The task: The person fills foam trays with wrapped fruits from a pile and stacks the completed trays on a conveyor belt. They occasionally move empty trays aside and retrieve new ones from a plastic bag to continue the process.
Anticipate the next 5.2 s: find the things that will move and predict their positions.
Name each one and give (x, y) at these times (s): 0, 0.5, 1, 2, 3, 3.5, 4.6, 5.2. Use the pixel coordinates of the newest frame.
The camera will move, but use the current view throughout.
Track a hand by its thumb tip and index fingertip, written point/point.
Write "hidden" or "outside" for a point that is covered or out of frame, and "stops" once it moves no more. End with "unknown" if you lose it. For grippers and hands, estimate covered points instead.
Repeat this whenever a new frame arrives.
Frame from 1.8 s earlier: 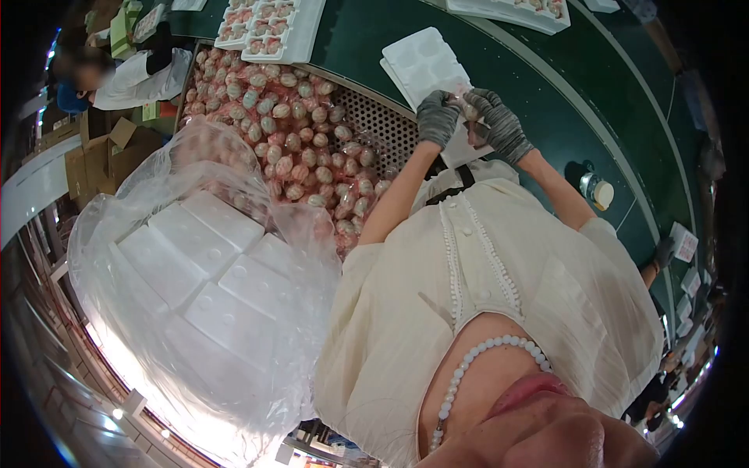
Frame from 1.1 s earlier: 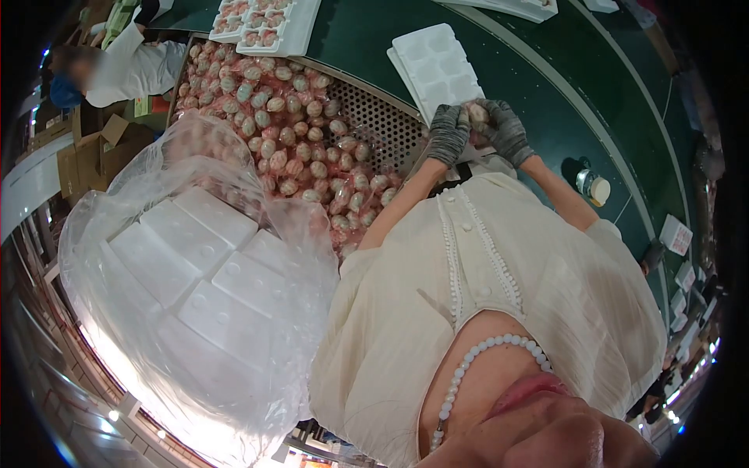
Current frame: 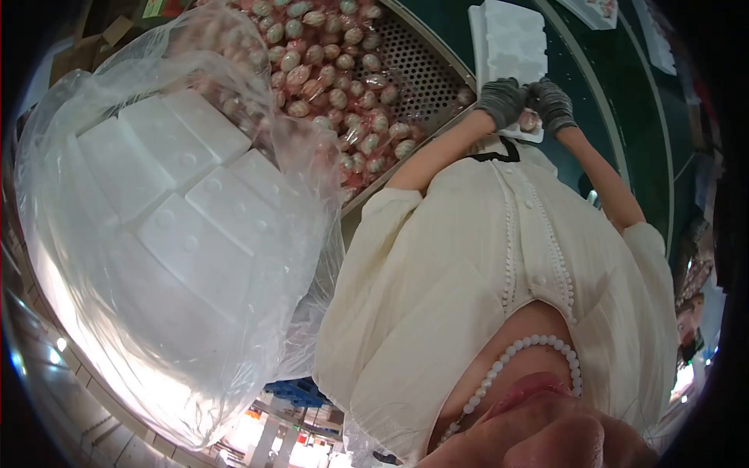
plastic-wrapped oval fruit: (529, 95) (525, 79) (531, 84) stops
plastic-wrapped oval fruit: (465, 97) hidden hidden (545, 52) (529, 57) (523, 56) stops
left hand: (523, 102)/(525, 95) (471, 90)/(460, 83) (480, 85)/(469, 73) (535, 57)/(534, 39) (519, 57)/(514, 49) (510, 66)/(515, 55) (357, 54)/(329, 47) (391, 31)/(387, 31)
right hand: (528, 100)/(531, 92) (530, 95)/(528, 77) (531, 87)/(530, 75) (536, 65)/(542, 39) (528, 69)/(534, 46) (524, 60)/(530, 51) (520, 60)/(518, 53) (482, 39)/(482, 21)

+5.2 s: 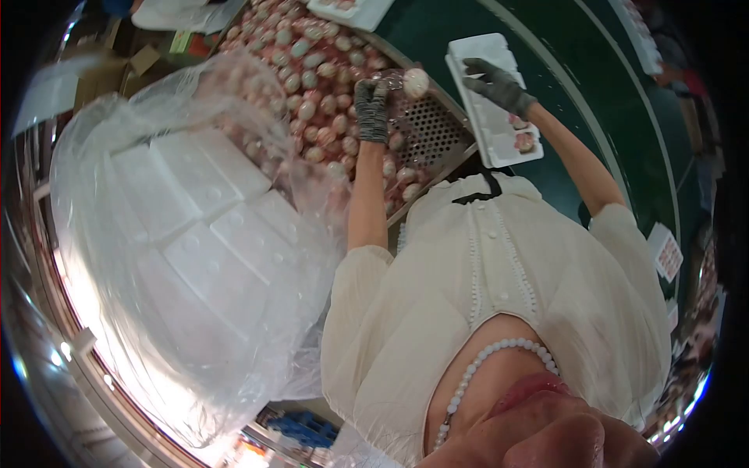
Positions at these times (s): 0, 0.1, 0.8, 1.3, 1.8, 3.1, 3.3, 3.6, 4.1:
plastic-wrapped oval fruit: (414, 83) (463, 84) (510, 64) (503, 71) stops
plastic-wrapped oval fruit: hidden hidden hidden hidden hidden hidden (355, 109) (463, 75) (500, 48)
left hand: (385, 85)/(381, 85) (427, 78)/(423, 77) (494, 69)/(491, 64) (494, 90)/(493, 75) (499, 91)/(496, 74) (324, 134)/(322, 129) (335, 111)/(334, 108) (444, 67)/(446, 66) (484, 46)/(484, 41)
right hand: (464, 84)/(465, 65) (472, 86)/(463, 70) (504, 69)/(516, 52) (509, 73)/(508, 56) (505, 77)/(504, 70) (493, 98)/(490, 83) (485, 99)/(481, 82) (470, 93)/(457, 60) (503, 56)/(507, 35)

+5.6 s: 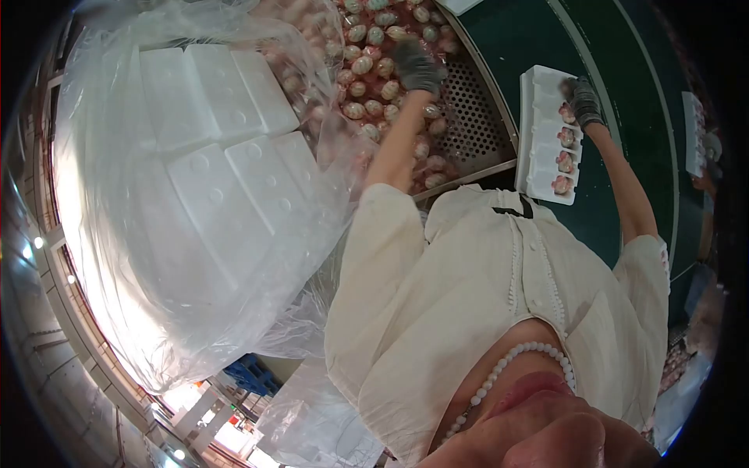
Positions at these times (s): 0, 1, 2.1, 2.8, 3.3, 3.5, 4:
plastic-wrapped oval fruit: (566, 89) (568, 107) stops
plastic-wrapped oval fruit: hidden hidden (559, 97) (544, 91) (540, 89) (542, 90) (548, 104)
left hand: (429, 59)/(418, 47) (394, 82)/(386, 68) (549, 89)/(548, 83) (532, 103)/(537, 93) (467, 87)/(465, 74) (388, 99)/(382, 93) (488, 106)/(489, 103)
right hand: (564, 91)/(565, 83) (575, 114)/(577, 102) (563, 104)/(571, 94) (548, 95)/(554, 87) (540, 93)/(543, 94) (540, 87)/(543, 86) (536, 124)/(535, 106)

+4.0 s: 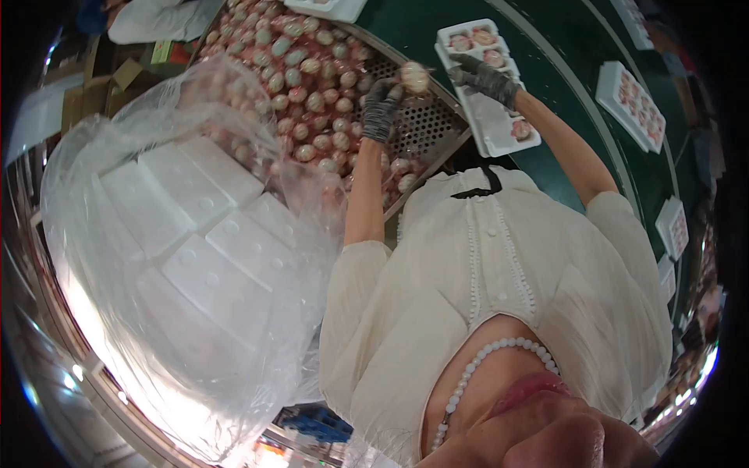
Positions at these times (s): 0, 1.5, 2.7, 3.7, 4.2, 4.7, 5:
plastic-wrapped oval fruit: (413, 78) (471, 67) (486, 88) stops
plastic-wrapped oval fruit: hidden hidden (340, 131) (506, 102) (490, 109) stops
left hand: (400, 89)/(400, 86) (462, 92)/(461, 83) (358, 154)/(347, 137) (487, 106)/(483, 97) (483, 131)/(485, 117) (481, 135)/(481, 119) (478, 141)/(480, 124)
right hand: (456, 78)/(450, 60) (481, 74)/(480, 60) (495, 87)/(495, 74) (507, 113)/(513, 90) (495, 121)/(498, 100) (496, 116)/(495, 100) (491, 118)/(493, 112)

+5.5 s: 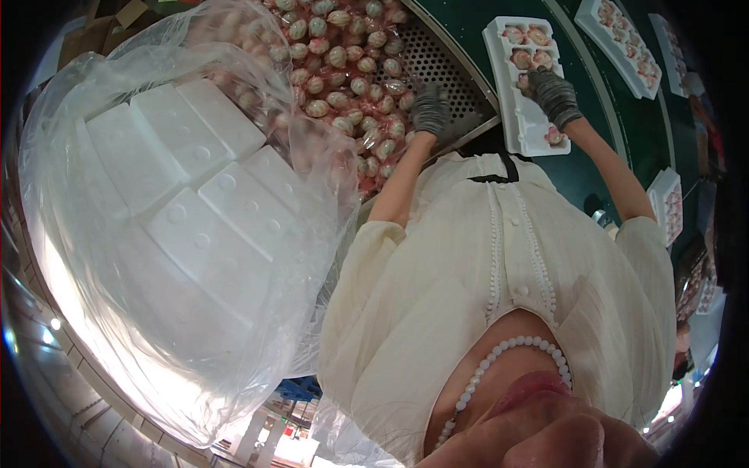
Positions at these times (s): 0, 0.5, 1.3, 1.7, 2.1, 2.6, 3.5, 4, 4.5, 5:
white foam tray: (531, 85) (531, 85) (531, 85) (531, 85) (531, 85) (531, 85) (537, 79) (546, 89) stops
plastic-wrapped oval fruit: (536, 76) (536, 76) (536, 76) (536, 76) (536, 76) (536, 76) (555, 78) (563, 90) stops
plastic-wrapped oval fruit: (542, 60) (542, 60) (542, 60) (542, 60) (542, 60) (542, 60) (551, 54) (557, 65) stops
plastic-wrapped oval fruit: (514, 35) (514, 35) (514, 35) (514, 35) (514, 35) (514, 35) (523, 29) (531, 39) stops
plastic-wrapped oval fruit: (521, 58) (521, 58) (521, 58) (521, 58) (521, 58) (521, 58) (529, 51) (538, 64) stops
plastic-wrapped oval fruit: (525, 82) hidden hidden (522, 83) (522, 83) (522, 83) (533, 76) (542, 89) stops
plastic-wrapped oval fruit: hidden hidden (528, 83) (541, 104) (529, 107) (523, 113) (536, 101) (544, 113) stops
plastic-wrapped oval fruit: hidden hidden (414, 103) (414, 103) (414, 103) (414, 103) (477, 116) (519, 129) (538, 145) (535, 131)
left hand: (444, 97)/(438, 86) (413, 97)/(401, 102) (516, 74)/(519, 69) (529, 96)/(525, 90) (523, 124)/(528, 120) (519, 129)/(521, 121) (435, 112)/(420, 100) (516, 111)/(517, 107) (541, 132)/(534, 127) (534, 135)/(533, 131)
right hand: (528, 89)/(533, 77) (523, 85)/(526, 80) (534, 82)/(525, 73) (542, 113)/(548, 93) (530, 114)/(536, 101) (529, 112)/(528, 108) (538, 108)/(541, 99) (527, 155)/(539, 123) (545, 161)/(557, 146) (545, 145)/(555, 130)

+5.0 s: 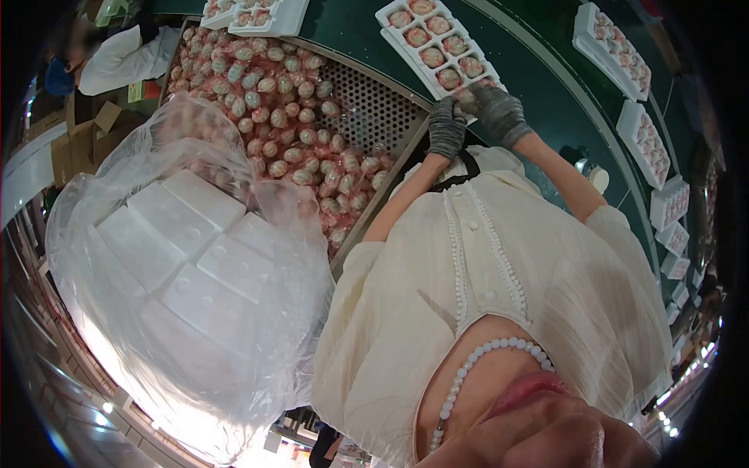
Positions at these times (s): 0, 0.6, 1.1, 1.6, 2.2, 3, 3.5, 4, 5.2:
white foam tray: (441, 55) (441, 55) (441, 55) (441, 55) (443, 60) (408, 28) outside outside outside
plastic-wrapped oval fruit: (472, 67) (472, 67) (472, 67) (472, 67) (475, 72) (431, 41) outside hidden hidden
plastic-wrapped oval fruit: (455, 44) (455, 44) (455, 44) (455, 44) (457, 50) (432, 17) outside hidden hidden
plastic-wrapped oval fruit: (439, 25) (439, 25) (439, 25) (439, 25) (441, 28) outside outside hidden hidden
plastic-wrapped oval fruit: (423, 7) (423, 7) (423, 7) (423, 7) (427, 8) outside outside hidden hidden
plastic-wrapped oval fruit: (400, 19) (400, 19) (400, 19) (400, 19) (402, 20) outside outside hidden hidden
plastic-wrapped oval fruit: (417, 36) (417, 36) (417, 36) (417, 36) (418, 40) outside outside hidden hidden
plastic-wrapped oval fruit: (432, 56) (432, 56) (432, 56) (432, 56) (434, 61) (402, 15) outside hidden hidden
plastic-wrapped oval fruit: (448, 78) (448, 78) (448, 78) (448, 78) (452, 84) (402, 38) outside hidden hidden
plastic-wrapped oval fruit: (466, 101) (467, 102) hidden hidden (470, 103) (406, 58) (308, 11) hidden hidden
white foam tray with lid: (241, 270) (241, 270) (241, 270) (241, 270) (241, 270) (241, 270) (241, 270) (237, 277) (212, 333)
left hand: (456, 105)/(456, 102) (456, 119)/(455, 104) (456, 122)/(458, 116) (457, 120)/(462, 112) (447, 112)/(445, 108) (364, 131)/(363, 129) (330, 163)/(326, 158) (212, 306)/(205, 317) (252, 416)/(246, 418)
right hand: (470, 109)/(474, 89) (472, 102)/(472, 92) (472, 116)/(468, 105) (463, 103)/(462, 95) (489, 98)/(490, 100) (427, 51)/(431, 42) (322, 5)/(328, 19) (289, 29)/(290, 39) (200, 358)/(190, 344)

